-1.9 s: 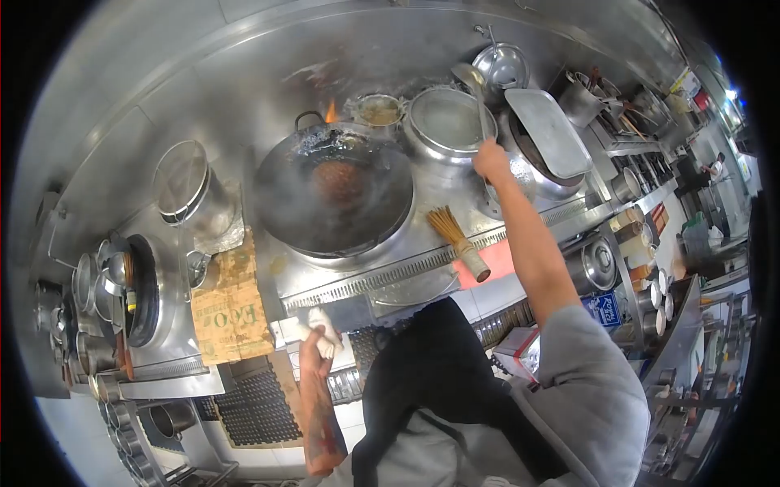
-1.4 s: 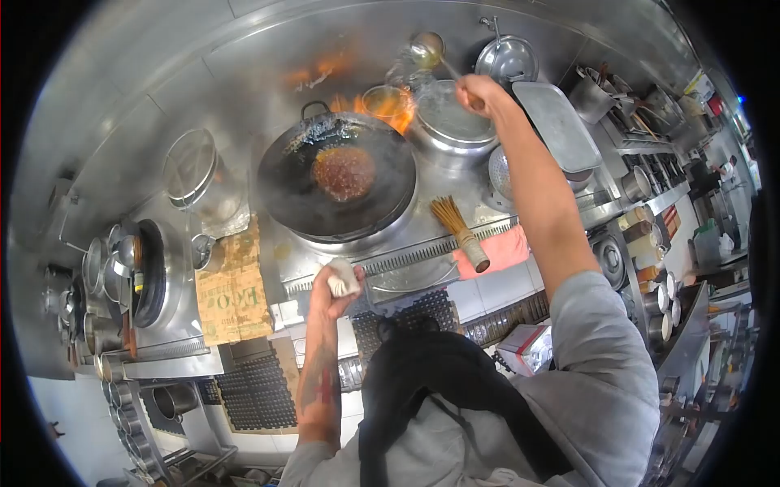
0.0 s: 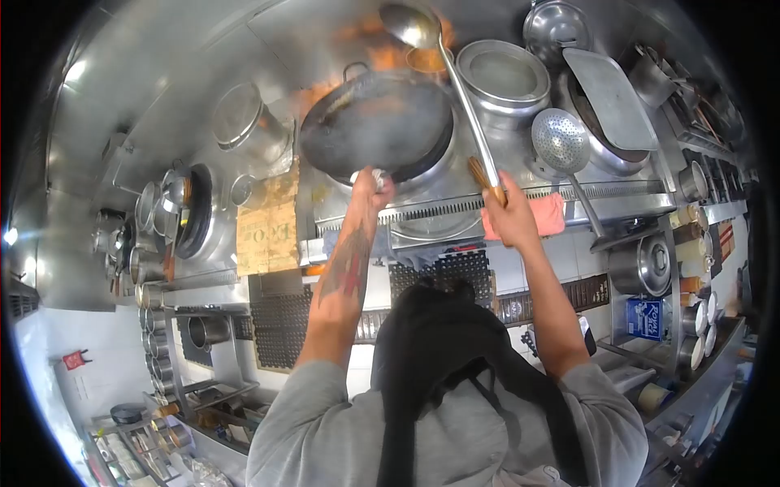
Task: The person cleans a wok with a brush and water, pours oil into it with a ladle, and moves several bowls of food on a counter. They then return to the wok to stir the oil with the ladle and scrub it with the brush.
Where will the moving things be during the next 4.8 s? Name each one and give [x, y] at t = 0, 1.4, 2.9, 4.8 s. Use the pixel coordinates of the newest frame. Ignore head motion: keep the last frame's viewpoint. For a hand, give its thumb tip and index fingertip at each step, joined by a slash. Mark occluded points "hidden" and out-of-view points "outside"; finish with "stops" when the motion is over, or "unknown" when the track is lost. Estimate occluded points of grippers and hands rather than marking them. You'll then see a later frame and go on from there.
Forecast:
long steel ladle with wooden grip: [461, 97] [418, 181] [532, 130] [523, 91]
white cloth: [373, 179] [267, 160] [345, 218] [336, 232]
left hand: [371, 169]/[378, 170] [276, 166]/[269, 146] [344, 209]/[351, 209] [349, 217]/[334, 232]
right hand: [488, 195]/[490, 177] [426, 268]/[437, 252] [563, 184]/[564, 180] [534, 101]/[526, 102]

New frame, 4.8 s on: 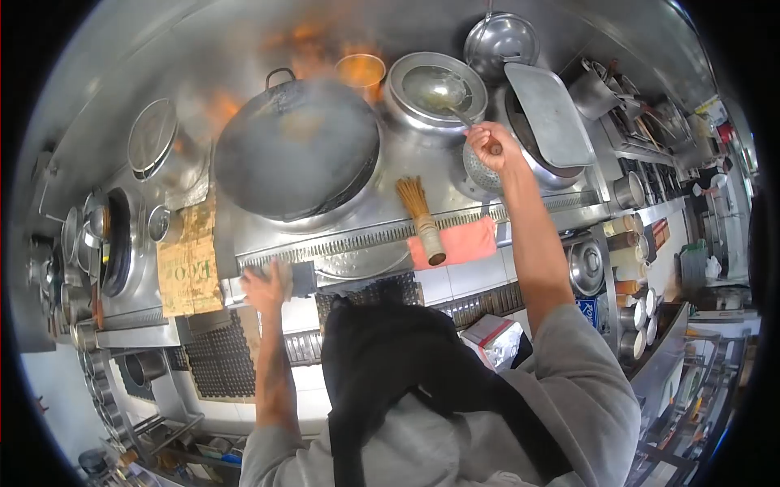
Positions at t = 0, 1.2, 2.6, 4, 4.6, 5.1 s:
long steel ladle with wooden grip: [463, 118] [453, 115] [240, 187] [243, 176] [257, 180] [273, 180]
bamboo wok brush: [422, 219] [422, 219] [387, 117] [296, 138] [301, 140] [318, 129]
white cloth: [258, 279] [277, 279] stops
left hand: [270, 261]/[256, 274] [276, 167]/[277, 162] [222, 224]/[219, 224] [221, 222]/[218, 208] [230, 228]/[230, 215] [242, 235]/[237, 222]
right hand: [474, 129]/[465, 129] [468, 127]/[458, 129] [393, 138]/[400, 122] [314, 147]/[317, 138] [322, 153]/[321, 139] [340, 138]/[336, 132]

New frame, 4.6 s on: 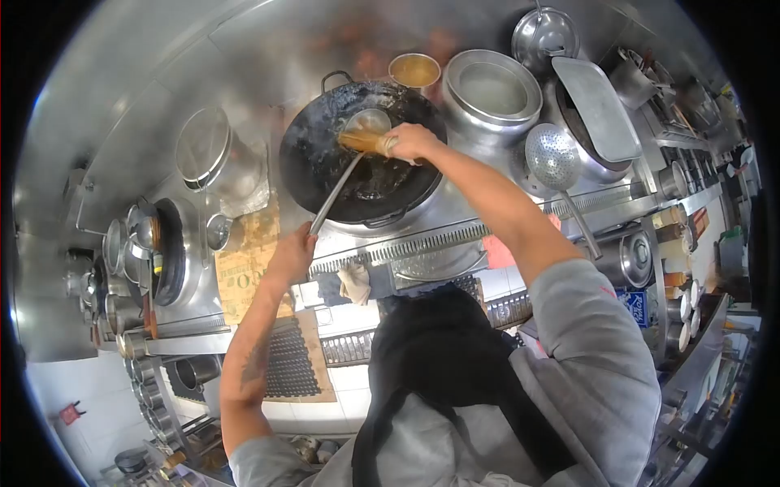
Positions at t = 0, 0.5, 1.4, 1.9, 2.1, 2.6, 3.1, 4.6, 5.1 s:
long steel ladle with wooden grip: [338, 186] [352, 186] [290, 156] [333, 173] [365, 172] [423, 193] [364, 188] [352, 209] [351, 216]
bamboo wok brush: [375, 144] [397, 131] [471, 125] [698, 166] [582, 180] [614, 169] [586, 120] [432, 102] [415, 144]
left hand: [313, 236]/[310, 223] [327, 243]/[318, 230] [229, 180]/[225, 157] [320, 266]/[313, 274] [344, 275]/[336, 285] [381, 290]/[368, 289] [293, 267]/[290, 269] [365, 259]/[369, 270] [316, 262]/[317, 252]
right hand: [400, 157]/[396, 142] [418, 142]/[411, 135] [481, 131]/[480, 117] [632, 153]/[632, 96] [558, 184]/[564, 143] [600, 209]/[594, 188] [571, 174]/[571, 129] [436, 137]/[442, 105] [436, 144]/[435, 138]

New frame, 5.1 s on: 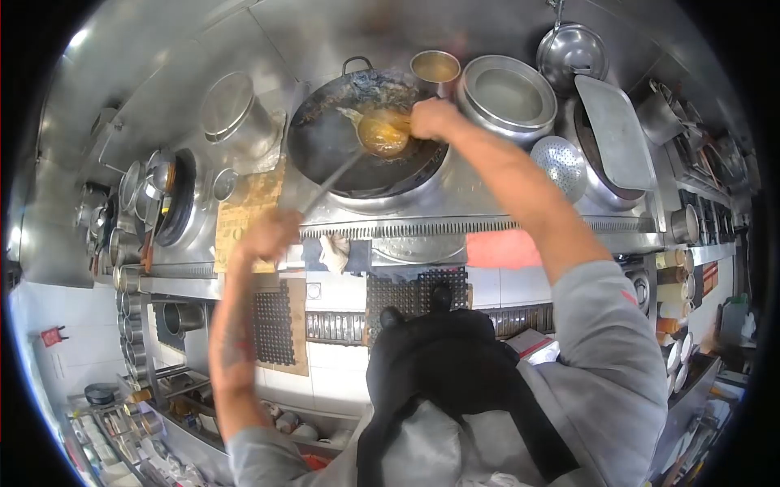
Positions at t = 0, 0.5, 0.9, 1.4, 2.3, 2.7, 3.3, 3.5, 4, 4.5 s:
large black wok: [368, 134] [368, 134] [368, 134] [368, 134] [368, 134] [367, 133] [368, 131] [356, 130] stops
long steel ladle with wooden grip: [331, 180] [321, 152] [346, 147] [485, 235] [504, 210] stops
bamboo wok brush: [402, 124] [486, 112] [521, 150] [587, 228] [378, 169] [321, 115] [329, 108] [317, 149] [320, 108] [331, 144]
white cloth: [334, 252] [334, 252] [334, 252] [334, 252] [325, 253] [354, 202] [358, 194] [334, 189] stops
left hand: [290, 213]/[295, 206] [286, 212]/[279, 213] [328, 247]/[321, 262] [495, 300]/[489, 308] [333, 249]/[323, 248] [348, 186]/[359, 188] [363, 185]/[369, 188] [345, 181]/[346, 185] [339, 183]/[339, 187] [340, 186]/[336, 188]
right hand: [425, 129]/[427, 124] [481, 143]/[509, 115] [524, 188]/[562, 147] [569, 250]/[584, 231] [432, 205]/[432, 166] [342, 133]/[351, 131] [341, 136]/[347, 131] [340, 160]/[342, 152] [331, 133]/[339, 127] [354, 158]/[358, 147]

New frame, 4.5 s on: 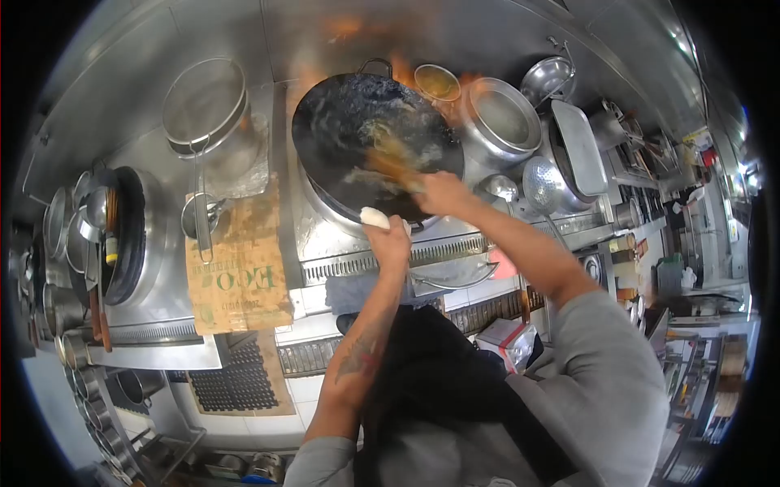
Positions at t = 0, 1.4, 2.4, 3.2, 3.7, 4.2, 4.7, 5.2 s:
large black wok: [378, 149] [428, 166] [426, 165] [431, 161] [425, 168] [444, 168] [436, 170] [452, 176]
long steel ladle with wooden grip: [507, 219] [507, 219] [507, 219] [548, 159] [545, 203] [548, 159] [571, 209] [540, 259]
bamboo wok brush: [400, 170] [466, 180] [485, 230] stops
white cloth: [380, 220] [423, 226] [423, 232] [417, 295] [416, 228] [414, 322] [415, 224] [412, 276]
left hand: [390, 217]/[380, 217] [422, 217]/[415, 225] [419, 219]/[423, 220] [414, 279]/[419, 270] [412, 220]/[422, 221] [408, 307]/[415, 297] [411, 207]/[418, 208] [409, 259]/[415, 257]
right hand: [415, 186]/[413, 172] [526, 239]/[524, 213] [517, 272]/[523, 262] [563, 176]/[561, 177] [580, 244]/[567, 240] [554, 168]/[552, 170] [571, 231]/[565, 227] [536, 303]/[539, 287]

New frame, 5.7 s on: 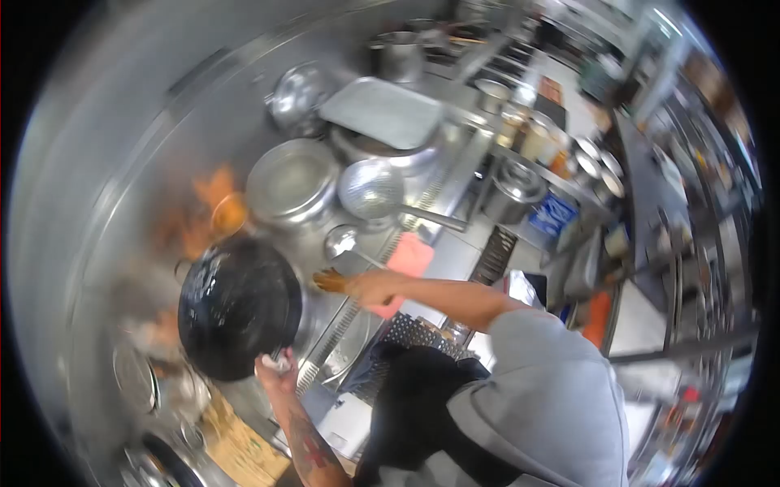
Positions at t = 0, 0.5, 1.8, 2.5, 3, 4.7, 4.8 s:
large black wok: [240, 307] [217, 318] [213, 331] [213, 323] [230, 329] [217, 343] [211, 331]
bamboo wok brush: [341, 284] [262, 325] [214, 306] [250, 376] [288, 258] [225, 247] [239, 350]
white cloth: [275, 362] [269, 358] [257, 370] [205, 388] [227, 408] [307, 411] [307, 411]
left hand: [259, 351]/[269, 344] [266, 350]/[271, 346] [257, 361]/[262, 364] [218, 385]/[212, 390] [243, 405]/[235, 408] [279, 344]/[279, 351] [272, 340]/[273, 351]
right hand: [359, 302]/[351, 285] [247, 315]/[245, 312] [228, 322]/[220, 316] [273, 379]/[262, 362] [308, 294]/[304, 286] [227, 283]/[227, 278] [240, 340]/[235, 335]

